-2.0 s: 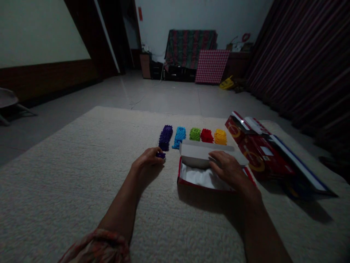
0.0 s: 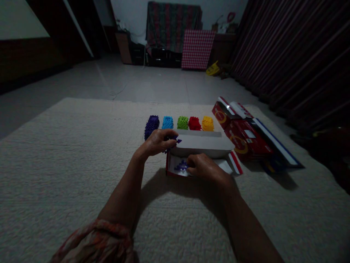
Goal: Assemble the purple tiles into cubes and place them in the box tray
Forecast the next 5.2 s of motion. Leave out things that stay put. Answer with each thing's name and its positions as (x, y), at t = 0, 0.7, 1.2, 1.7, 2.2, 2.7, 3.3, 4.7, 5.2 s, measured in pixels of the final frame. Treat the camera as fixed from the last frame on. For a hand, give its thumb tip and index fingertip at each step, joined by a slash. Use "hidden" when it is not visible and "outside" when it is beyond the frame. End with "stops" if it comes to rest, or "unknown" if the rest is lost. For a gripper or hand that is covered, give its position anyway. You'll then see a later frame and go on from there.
small bunch of purple tiles: (183, 166) (182, 167) (181, 166) (183, 167) (184, 165) (183, 166) (181, 166) (176, 160) (207, 160)
left hand: (175, 142)/(177, 138) (178, 144)/(180, 140) (178, 145)/(181, 141) (182, 148)/(185, 146) (177, 143)/(180, 140) (177, 143)/(180, 139) (176, 142)/(178, 139) (164, 145)/(166, 144) (178, 151)/(180, 149)
right hand: (189, 168)/(188, 168) (191, 170)/(189, 172) (189, 165)/(189, 166) (186, 152)/(183, 149) (194, 161)/(193, 160) (192, 168)/(191, 169) (187, 170)/(180, 161) (179, 163)/(174, 156) (210, 163)/(206, 156)

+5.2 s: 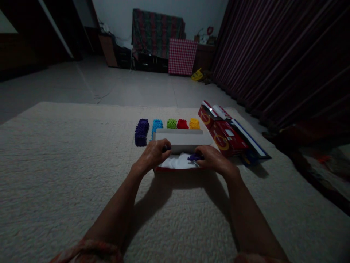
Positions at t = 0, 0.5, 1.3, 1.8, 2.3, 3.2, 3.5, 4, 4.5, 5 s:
small bunch of purple tiles: (195, 158) (192, 160) (196, 157) (194, 154) (198, 152) (177, 160) (179, 161) (180, 164) stops
left hand: (169, 151)/(170, 149) (173, 155)/(174, 154) (175, 157)/(177, 156) (167, 150)/(172, 147) (166, 147)/(172, 145) (172, 155)/(180, 154) (175, 158)/(182, 158) (172, 163)/(182, 163) stops
right hand: (198, 161)/(194, 154) (197, 165)/(192, 159) (201, 159)/(197, 155) (200, 158)/(196, 153) (203, 156)/(200, 151) (183, 163)/(179, 157) (202, 155)/(198, 157) (199, 161)/(197, 157) (199, 160)/(199, 157) (196, 162)/(197, 157)

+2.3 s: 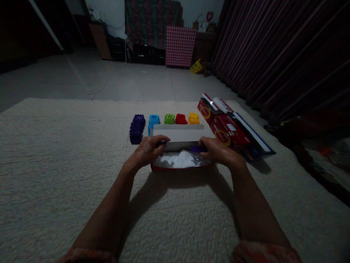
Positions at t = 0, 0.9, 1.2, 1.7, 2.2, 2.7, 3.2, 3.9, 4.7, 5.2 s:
small bunch of purple tiles: (198, 149) (175, 159) (178, 160) (179, 162) (180, 163) (180, 163) (180, 162) (176, 159) (173, 158) (167, 159)
left hand: (163, 145)/(170, 142) (170, 153)/(178, 152) (173, 156)/(181, 156) (170, 161)/(181, 162) (169, 162)/(181, 162) (170, 162)/(180, 162) (170, 162)/(178, 165) (164, 149)/(175, 144) (156, 145)/(168, 139) (157, 144)/(167, 138)
right hand: (203, 153)/(200, 148) (181, 161)/(177, 155) (202, 152)/(198, 155) (199, 158)/(197, 154) (199, 157)/(198, 154) (196, 159)/(196, 154) (188, 158)/(185, 160) (186, 162)/(180, 157) (180, 162)/(177, 157) (173, 164)/(168, 156)

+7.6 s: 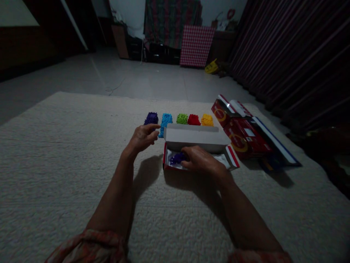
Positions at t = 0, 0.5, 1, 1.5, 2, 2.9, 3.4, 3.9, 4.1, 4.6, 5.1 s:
small bunch of purple tiles: (177, 158) (176, 159) (176, 159) (177, 156) (182, 154) (211, 159) (212, 158) (212, 160) (212, 160) (216, 160) (221, 161)
left hand: (159, 132)/(161, 128) (162, 134)/(165, 131) (149, 133)/(152, 131) (153, 133)/(156, 133) (154, 134)/(158, 132) (158, 135)/(160, 133) (158, 135)/(160, 133) (157, 135)/(160, 133) (157, 135)/(160, 133) (146, 131)/(149, 128) (147, 137)/(148, 126)
right hand: (184, 162)/(182, 157) (181, 164)/(178, 158) (181, 163)/(178, 158) (183, 160)/(180, 155) (186, 160)/(186, 156) (217, 156)/(215, 157) (216, 159)/(215, 156) (217, 156)/(215, 157) (218, 161)/(214, 157) (203, 165)/(201, 167) (175, 146)/(172, 148)

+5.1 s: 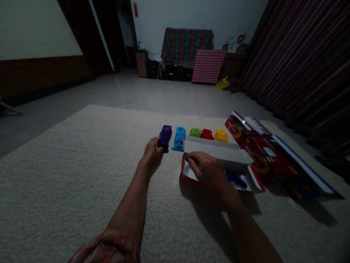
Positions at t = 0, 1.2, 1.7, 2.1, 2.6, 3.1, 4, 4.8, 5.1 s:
stack of purple tiles: (162, 147) (163, 140) (190, 152) (191, 151) (190, 150) (191, 151) (188, 148) stops
left hand: (161, 149)/(163, 138) (166, 142)/(165, 137) (193, 157)/(195, 151) (194, 152)/(194, 146) (184, 136)/(194, 140) (189, 134)/(194, 141) (183, 135)/(191, 137) stops
right hand: (190, 161)/(187, 162) (196, 160)/(193, 151) (196, 165)/(189, 148) (192, 159)/(188, 146) (191, 157)/(188, 144) (191, 158)/(188, 148) (217, 180)/(212, 170) (215, 182)/(211, 177) (216, 178)/(211, 178)

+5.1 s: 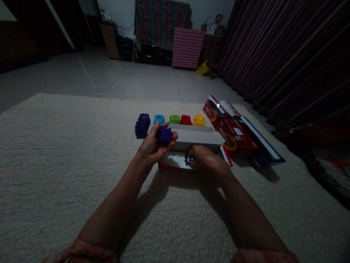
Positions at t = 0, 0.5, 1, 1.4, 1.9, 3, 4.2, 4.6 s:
stack of purple tiles: (165, 134) (166, 136) (170, 138) (174, 140) (166, 136) (173, 140) (177, 155) hidden
left hand: (159, 121)/(168, 123) (159, 121)/(170, 124) (165, 128)/(174, 127) (170, 129)/(178, 130) (161, 125)/(169, 125) (169, 129)/(176, 129) (154, 124)/(163, 121) (157, 124)/(166, 122)
right hand: (194, 161)/(189, 161) (195, 158)/(193, 163) (178, 145)/(177, 131) (174, 148)/(173, 132) (195, 162)/(192, 152) (173, 148)/(171, 131) (177, 162)/(172, 151) unknown

